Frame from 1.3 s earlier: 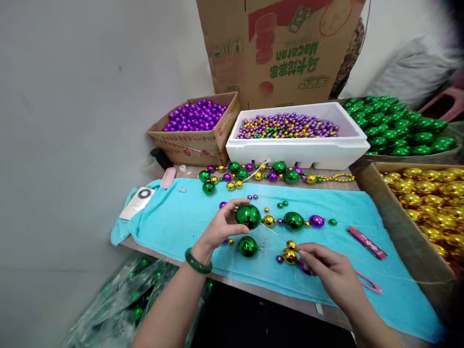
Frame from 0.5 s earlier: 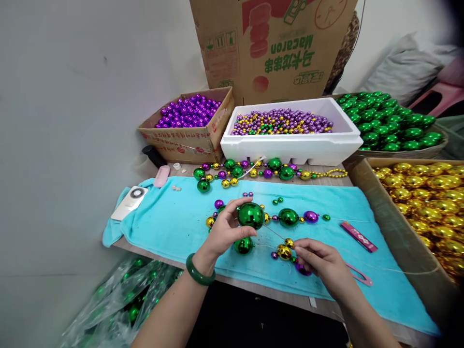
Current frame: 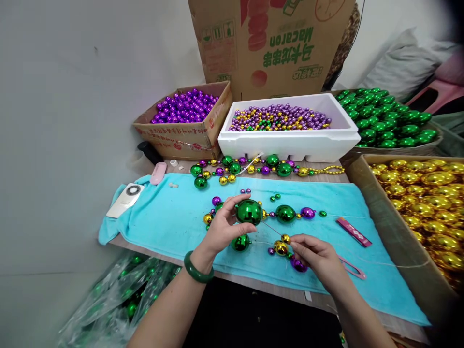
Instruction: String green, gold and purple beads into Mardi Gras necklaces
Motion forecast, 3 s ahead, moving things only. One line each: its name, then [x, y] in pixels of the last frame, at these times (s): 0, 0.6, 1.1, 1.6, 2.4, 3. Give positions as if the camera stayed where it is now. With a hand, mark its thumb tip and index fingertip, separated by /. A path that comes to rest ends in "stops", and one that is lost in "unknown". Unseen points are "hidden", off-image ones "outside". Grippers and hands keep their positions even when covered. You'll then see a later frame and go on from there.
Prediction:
long beading needle with thread: [274, 230] [274, 234] [271, 212] [274, 206] [272, 210] [279, 203]
large green bead: [249, 213] [255, 220] [284, 226] [286, 219] [282, 221] [284, 232]
small gold bead: [286, 238] [283, 241] [291, 236] [300, 232] [297, 234] hidden
small light purple bead: [242, 191] [242, 191] [242, 191] [249, 181] [250, 185] hidden
left hand: [255, 230]/[249, 197] [265, 242]/[259, 204] [240, 197]/[245, 191] [248, 183]/[251, 179] [248, 188]/[250, 182] [290, 200]/[295, 203]
right hand: [289, 243]/[287, 244] [287, 244]/[285, 246] [296, 240]/[297, 242] [302, 236]/[302, 239] [301, 237]/[300, 242] [306, 231]/[303, 223]

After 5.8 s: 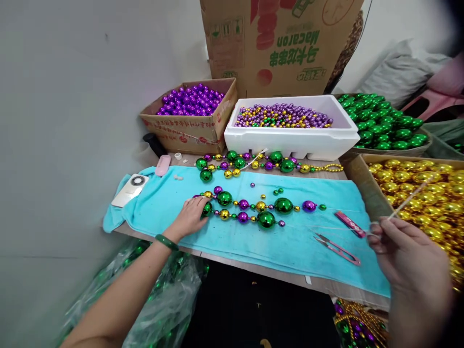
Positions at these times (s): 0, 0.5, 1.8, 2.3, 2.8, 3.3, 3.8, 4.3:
long beading needle with thread: [410, 198] hidden hidden hidden [361, 197] [287, 197] [266, 213] [268, 213]
partly strung bead necklace: [244, 205] [244, 203] [244, 202] [244, 199] [247, 184] stops
medium gold bead: [228, 174] [228, 174] [228, 174] [228, 174] [228, 174] [233, 172] [242, 182] [244, 182]
left hand: [205, 218]/[211, 201] [195, 210]/[206, 198] [232, 223]/[231, 218] [207, 215]/[207, 211] [218, 179]/[218, 174] [238, 175]/[238, 167] [239, 175]/[238, 177] [240, 176]/[238, 178]

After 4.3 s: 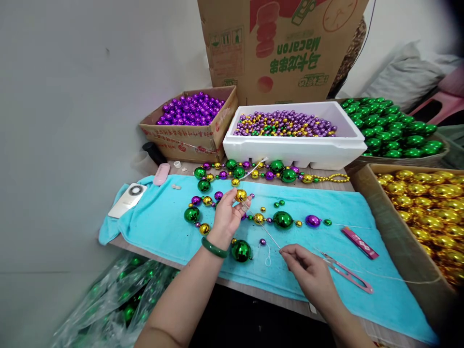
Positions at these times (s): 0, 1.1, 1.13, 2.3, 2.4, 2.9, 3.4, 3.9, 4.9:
long beading needle with thread: [267, 231] [313, 206] [315, 206] [288, 225] [289, 226] [288, 224] [286, 217] [282, 216] [271, 226]
medium gold bead: [241, 195] [318, 225] [320, 225] [297, 236] [299, 236] [299, 235] [299, 233] [295, 234] [284, 240]
small green bead: [276, 205] hidden hidden [264, 189] [266, 190] [261, 188] hidden hidden [273, 227]
medium purple bead: [218, 196] [218, 196] [218, 196] [218, 196] [218, 196] [218, 196] [218, 196] [222, 193] [243, 192]
left hand: [237, 189]/[235, 192] [281, 205]/[277, 201] [282, 206]/[278, 202] [264, 189]/[268, 183] [264, 189]/[268, 183] [260, 188]/[262, 182] [260, 196]/[262, 186] [224, 194]/[226, 189] [237, 186]/[250, 193]
right hand: [283, 252]/[281, 258] [319, 239]/[317, 240] [321, 239]/[318, 241] [305, 247]/[303, 251] [305, 248]/[302, 251] [307, 247]/[304, 251] [304, 243]/[302, 246] [301, 244]/[298, 246] [293, 251]/[290, 254]

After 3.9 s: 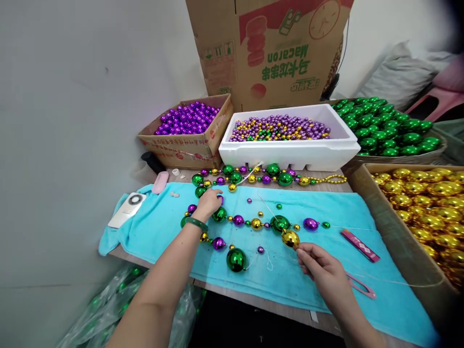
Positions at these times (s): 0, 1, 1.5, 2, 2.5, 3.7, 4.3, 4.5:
long beading needle with thread: [277, 220] [267, 231] [269, 230] [272, 231] [271, 228] [281, 223] [280, 226] [281, 228]
medium gold bead: [291, 239] [280, 245] [282, 245] [285, 246] [284, 244] [294, 242] stops
small green bead: hidden [269, 232] [271, 231] [275, 233] [274, 230] [284, 228] stops
medium purple bead: [220, 199] [238, 198] [247, 201] [255, 205] [261, 211] [276, 216] stops
small gold bead: [260, 214] [260, 214] [260, 214] hidden hidden [255, 192] [256, 196] [268, 206]
left hand: [221, 199]/[223, 194] [232, 192]/[244, 198] [244, 197]/[250, 200] [251, 205]/[256, 203] [260, 212]/[265, 206] [252, 192]/[257, 187] [255, 193]/[261, 192] [266, 201]/[269, 200]
right hand: [296, 248]/[295, 251] [289, 257]/[287, 259] [290, 255]/[288, 257] [292, 255]/[292, 258] [290, 253]/[289, 255] [301, 252]/[301, 259] [301, 254]/[302, 260] [299, 253]/[299, 248]

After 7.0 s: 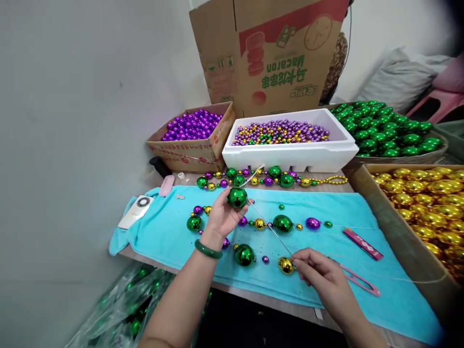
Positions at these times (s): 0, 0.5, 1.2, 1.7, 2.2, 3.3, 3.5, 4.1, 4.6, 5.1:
long beading needle with thread: [271, 229] [268, 236] [266, 236] [275, 239] [277, 235] [288, 228] [298, 212] [283, 220] [278, 221] [277, 221]
large green bead: [237, 198] [239, 201] [238, 202] [256, 209] [259, 206] [297, 236] [309, 234] [299, 235] [292, 236] [291, 236]
small light purple bead: [252, 201] [252, 201] [252, 201] [252, 201] [252, 201] [252, 201] [254, 198] [259, 190] [255, 193] [262, 201]
left hand: [231, 187]/[238, 191] [232, 190]/[236, 193] [233, 192]/[232, 195] [262, 207]/[239, 198] [266, 207]/[240, 196] [291, 231]/[290, 221] [263, 208]/[265, 208] [258, 188]/[262, 189] [254, 190]/[259, 188] [265, 198]/[262, 197]
right hand: [292, 259]/[291, 266] [291, 266]/[293, 275] [291, 266]/[292, 275] [289, 261]/[288, 268] [290, 256]/[289, 263] [301, 249]/[304, 259] [312, 249]/[316, 260] [306, 249]/[307, 258] [302, 250]/[301, 259] [300, 249]/[302, 258]

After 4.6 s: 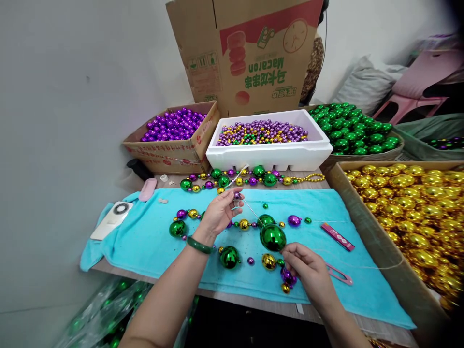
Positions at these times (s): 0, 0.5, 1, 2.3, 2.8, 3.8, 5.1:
long beading needle with thread: [260, 222] [259, 223] [268, 213] [259, 220] [263, 224] [261, 224] [323, 192]
large green bead: [273, 238] [272, 238] [280, 234] [275, 240] [276, 241] [273, 242] [290, 258]
small light purple bead: [237, 195] [244, 203] hidden hidden hidden [262, 225] [297, 245]
medium gold bead: [220, 190] [220, 190] [222, 190] [239, 196] [247, 203] [253, 213] [308, 242]
left hand: [236, 193]/[241, 190] [247, 201]/[245, 199] [224, 193]/[224, 189] [244, 204]/[251, 195] [246, 209]/[256, 200] [259, 216]/[256, 206] [275, 201]/[277, 200]
right hand: [283, 250]/[283, 259] [281, 249]/[284, 258] [286, 245]/[292, 254] [285, 252]/[287, 260] [285, 253]/[289, 262] [280, 252]/[282, 253] [313, 228]/[312, 227]

